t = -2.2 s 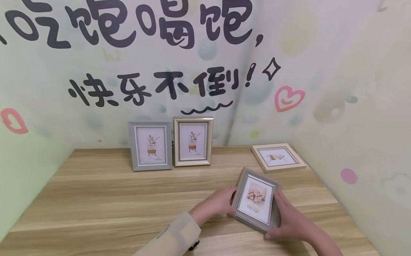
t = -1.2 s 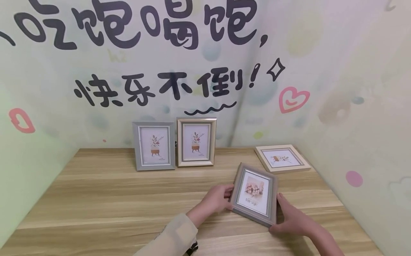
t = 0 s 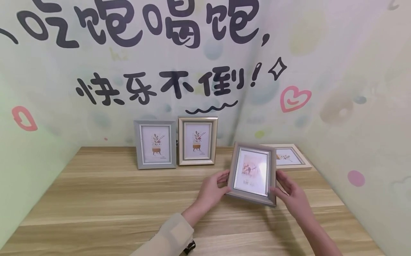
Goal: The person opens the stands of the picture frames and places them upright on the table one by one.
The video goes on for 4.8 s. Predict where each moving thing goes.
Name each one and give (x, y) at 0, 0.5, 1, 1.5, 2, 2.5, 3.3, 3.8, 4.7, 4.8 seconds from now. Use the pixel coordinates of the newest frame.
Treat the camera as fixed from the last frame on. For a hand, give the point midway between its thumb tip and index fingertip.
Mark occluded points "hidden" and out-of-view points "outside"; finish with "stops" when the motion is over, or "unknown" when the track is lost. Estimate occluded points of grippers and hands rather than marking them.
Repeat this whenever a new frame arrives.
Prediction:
gray picture frame with pink flowers: (252, 173) (249, 161) (247, 159) (240, 161) (237, 166) (235, 169) (234, 171) (234, 171) (238, 171) (238, 172)
left hand: (230, 179) (225, 171) (221, 169) (217, 168) (215, 173) (212, 178) (213, 180) (213, 181) (219, 190) (220, 191)
right hand: (272, 178) (270, 166) (265, 164) (261, 164) (257, 166) (254, 168) (249, 157) (231, 159) (230, 168) (230, 169)

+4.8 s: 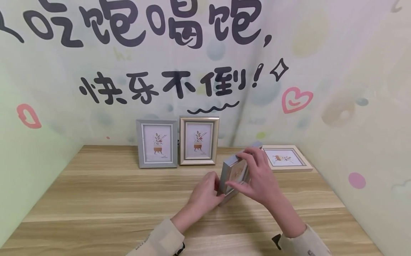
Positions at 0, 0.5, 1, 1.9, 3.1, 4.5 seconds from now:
gray picture frame with pink flowers: (239, 171) (240, 175) (242, 178) stops
left hand: (221, 190) (228, 195) (228, 194) (239, 176) (237, 174) (223, 186)
right hand: (231, 168) (234, 171) (240, 174) (244, 175) (245, 176) (240, 174)

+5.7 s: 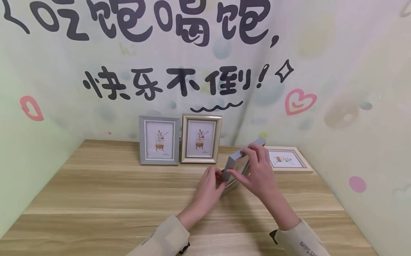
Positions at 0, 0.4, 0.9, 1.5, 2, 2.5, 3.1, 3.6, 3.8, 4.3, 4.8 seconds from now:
gray picture frame with pink flowers: (241, 166) (242, 165) (242, 164) (246, 149) (244, 145) (243, 145) (243, 147) (241, 151) (240, 149) stops
left hand: (224, 178) (224, 178) (230, 185) (229, 161) (229, 157) (230, 156) (231, 157) (228, 161) (227, 159) (229, 157) (229, 155)
right hand: (236, 160) (259, 153) (253, 165) (260, 153) (258, 147) (254, 147) (255, 150) (251, 155) (250, 154) (251, 151) (251, 150)

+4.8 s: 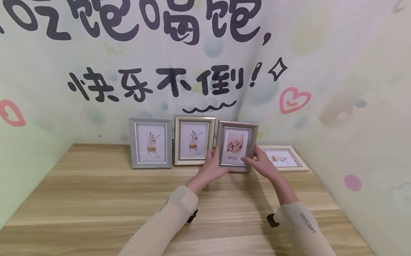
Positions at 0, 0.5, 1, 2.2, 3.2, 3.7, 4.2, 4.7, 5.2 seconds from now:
cream picture frame with plant print: (281, 159) (281, 159) (281, 160) (277, 170) (278, 173) (279, 177) (290, 169) (272, 159) (241, 162)
left hand: (223, 156) (224, 157) (226, 160) (255, 171) (269, 182) (259, 180) (264, 176) (243, 171) (217, 179)
right hand: (245, 151) (262, 156) (265, 173) (290, 182) (292, 185) (297, 193) (300, 192) (280, 178) (253, 171)

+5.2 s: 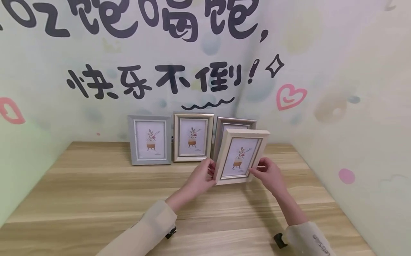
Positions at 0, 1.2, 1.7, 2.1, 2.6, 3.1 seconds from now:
cream picture frame with plant print: (240, 157) (229, 166) (234, 174) (237, 177) (254, 166) (286, 149)
left hand: (216, 175) (214, 181) (214, 185) (213, 184) (204, 179) (195, 180)
right hand: (251, 167) (232, 168) (233, 171) unknown

